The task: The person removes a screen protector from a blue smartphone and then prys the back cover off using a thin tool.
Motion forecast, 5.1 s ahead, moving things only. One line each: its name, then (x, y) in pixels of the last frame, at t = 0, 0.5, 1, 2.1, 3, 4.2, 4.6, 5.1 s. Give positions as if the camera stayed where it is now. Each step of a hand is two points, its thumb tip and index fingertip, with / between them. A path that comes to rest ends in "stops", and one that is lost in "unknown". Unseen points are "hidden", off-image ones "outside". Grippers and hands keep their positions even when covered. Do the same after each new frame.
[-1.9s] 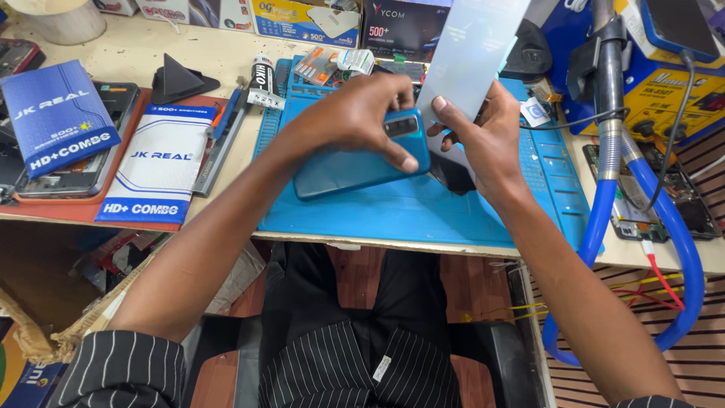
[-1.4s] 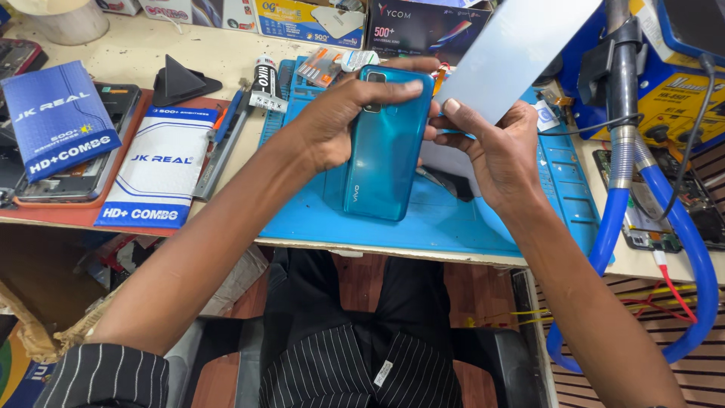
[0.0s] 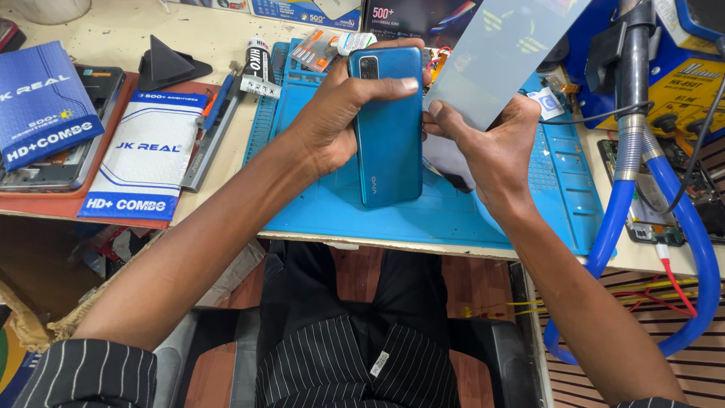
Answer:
blue Vivo smartphone: (389, 128) (393, 129) (389, 131) (381, 135) (371, 130) (396, 156) (387, 158) (362, 106)
glossy printed plastic protector sheet: (502, 48) (518, 50) (520, 52) (482, 74) (457, 94) (520, 33) (532, 21) (462, 73)
left hand: (411, 91)/(419, 45) (419, 104)/(428, 43) (415, 104)/(416, 44) (405, 88)/(393, 53) (400, 85)/(398, 51) (434, 106)/(443, 85) (438, 126)/(442, 98) (333, 36)/(348, 5)
right hand: (434, 104)/(437, 93) (434, 105)/(437, 94) (421, 116)/(435, 102) (422, 146)/(425, 131) (414, 170)/(414, 135) (444, 106)/(445, 92) (446, 95)/(453, 95) (428, 142)/(421, 102)

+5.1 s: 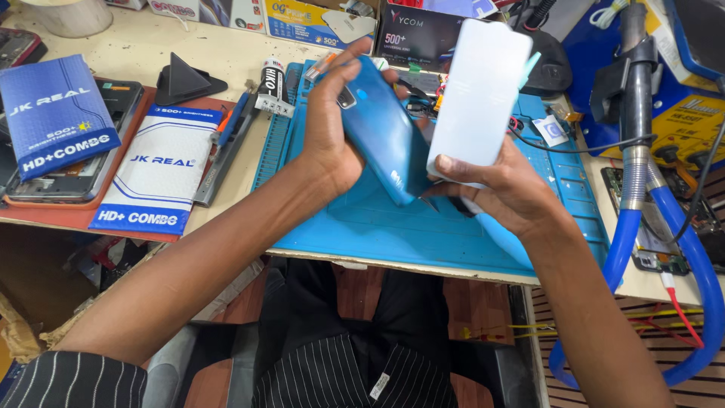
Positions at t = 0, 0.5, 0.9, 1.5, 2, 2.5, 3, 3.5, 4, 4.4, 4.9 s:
blue Vivo smartphone: (379, 128) (432, 188) (406, 154) (401, 167) (399, 178) (394, 181) (391, 183) (388, 183) (395, 180) (374, 201) (367, 220)
glossy printed plastic protector sheet: (479, 102) (532, 69) (549, 61) (533, 69) (522, 74) (517, 65) (529, 64) (526, 67) (537, 59) (471, 83) (453, 94)
left hand: (357, 62)/(372, 34) (466, 220)/(472, 86) (436, 160)/(432, 80) (447, 170)/(445, 89) (429, 141)/(447, 109) (421, 120)/(438, 109) (361, 75)/(438, 121) (353, 79)/(435, 126) (368, 43)/(449, 134) (410, 81)/(444, 174) (431, 135)/(438, 212)
right hand: (444, 166)/(437, 127) (461, 120)/(466, 95) (474, 115)/(474, 104) (475, 122)/(471, 108) (456, 126)/(455, 122) (449, 120)/(451, 123) (449, 121)/(450, 122) (450, 127)/(453, 129) (463, 126)/(469, 120) (451, 160)/(459, 164) (432, 170)/(437, 172)

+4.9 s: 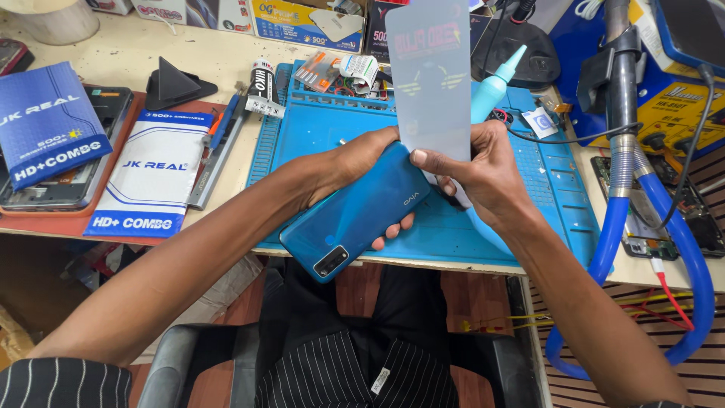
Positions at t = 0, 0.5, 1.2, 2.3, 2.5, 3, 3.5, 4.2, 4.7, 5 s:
blue Vivo smartphone: (356, 212) (358, 212) (387, 81) (351, 124) (351, 126) (357, 128) (355, 133) (344, 125) stops
glossy printed plastic protector sheet: (433, 85) (419, 80) (504, 76) (471, 138) (465, 137) (459, 134) (435, 126) (410, 126) (410, 126) (423, 118)
silver craft knife: (394, 171) (394, 171) (394, 171) (394, 171) (394, 171) (394, 171) (394, 171) (371, 232) (455, 149) (464, 152)
left hand: (414, 126)/(424, 201) (424, 130)/(429, 202) (316, 28)/(368, 34) (364, 78)/(370, 78) (367, 85)/(372, 85) (377, 90)/(385, 90) (376, 92)/(381, 95) (346, 82)/(363, 81) (347, 84)/(363, 81) (340, 79)/(361, 77)
right hand: (416, 160)/(422, 162) (415, 154)/(419, 150) (468, 100)/(466, 97) (423, 163)/(443, 123) (421, 166)/(447, 117) (416, 170)/(423, 143) (407, 165)/(410, 136) (393, 262)/(368, 228) (475, 151)/(461, 131) (424, 148)/(446, 112)

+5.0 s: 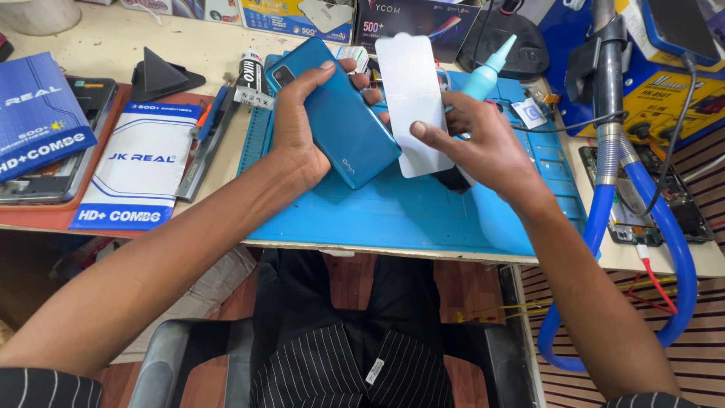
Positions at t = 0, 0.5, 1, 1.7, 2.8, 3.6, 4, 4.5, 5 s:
blue Vivo smartphone: (334, 113) (336, 111) (342, 117) (349, 118) (350, 124) (340, 112) stops
glossy printed plastic protector sheet: (415, 104) (425, 111) (434, 111) (433, 106) (433, 103) (446, 105) (445, 105) stops
silver craft knife: (455, 138) (467, 143) (480, 148) stops
left hand: (330, 65)/(351, 63) (353, 62)/(356, 68) (359, 71)/(361, 76) (364, 73)/(366, 79) (370, 79)/(377, 85) (353, 61)/(358, 69) (356, 61)/(360, 72) (353, 67)/(358, 73) (352, 65)/(360, 67)
right hand: (416, 135)/(438, 99) (408, 160)/(406, 151) (407, 156)/(406, 144) (405, 156)/(403, 142) (407, 167)/(401, 132) (402, 159)/(407, 136) (401, 157)/(409, 138) (399, 163)/(406, 139) (401, 168)/(403, 162)

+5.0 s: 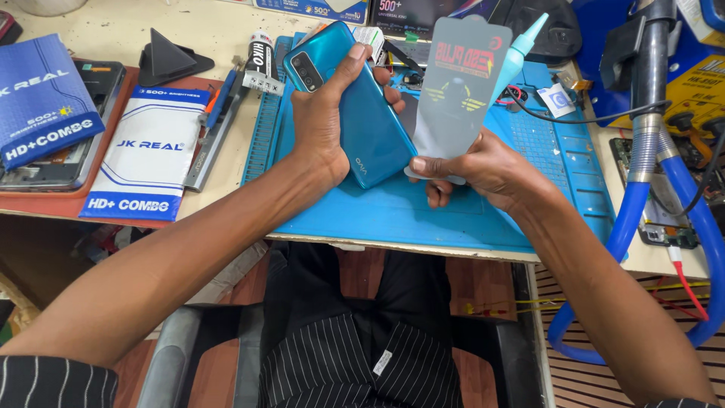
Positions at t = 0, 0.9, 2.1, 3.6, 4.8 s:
blue Vivo smartphone: (351, 107) (355, 118) (359, 133) (386, 144) (386, 141)
glossy printed plastic protector sheet: (458, 97) (439, 111) (456, 105) (499, 44) (534, 86)
left hand: (362, 52)/(371, 55) (378, 72)/(388, 94) (383, 80)/(386, 93) (433, 188)/(433, 104) (440, 188)/(449, 102)
right hand: (413, 166)/(415, 158) (410, 154)/(407, 127) (409, 172)/(401, 127) (462, 101)/(458, 100) (461, 129)/(466, 122)

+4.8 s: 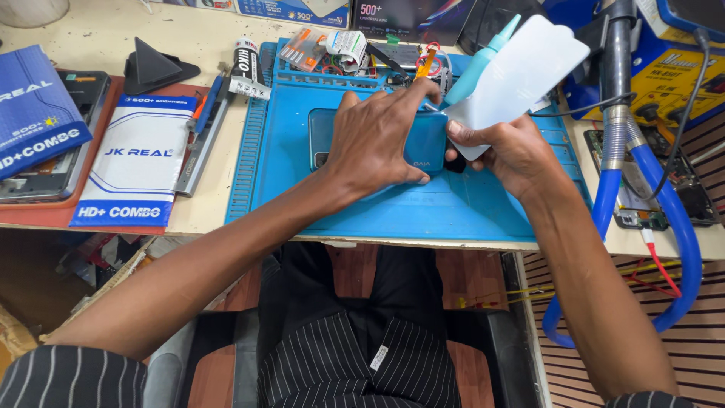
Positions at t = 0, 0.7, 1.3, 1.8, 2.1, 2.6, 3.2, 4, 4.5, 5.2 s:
blue Vivo smartphone: (378, 142) (381, 142) (378, 141) (377, 142) (375, 141) (377, 142) (357, 154) (372, 129) (367, 131) (370, 125)
glossy printed plastic protector sheet: (515, 85) (546, 76) (543, 76) (541, 77) (530, 80) (549, 86) (526, 228) (534, 161) (485, 149) (472, 126)
left hand: (431, 185)/(437, 102) (431, 183)/(437, 108) (435, 182)/(436, 111) (431, 182)/(432, 108) (433, 182)/(430, 100) (421, 162)/(439, 116) (387, 177)/(401, 175) (426, 160)/(434, 108) (416, 169)/(434, 124) (417, 161)/(427, 111)
right hand: (449, 128)/(453, 121) (454, 127)/(469, 110) (452, 130)/(462, 118) (452, 133)/(463, 122) (449, 137)/(458, 128) (458, 140)/(479, 118) (440, 205)/(438, 188) (440, 159)/(454, 151) (429, 183)/(443, 161) (434, 174)/(443, 162)

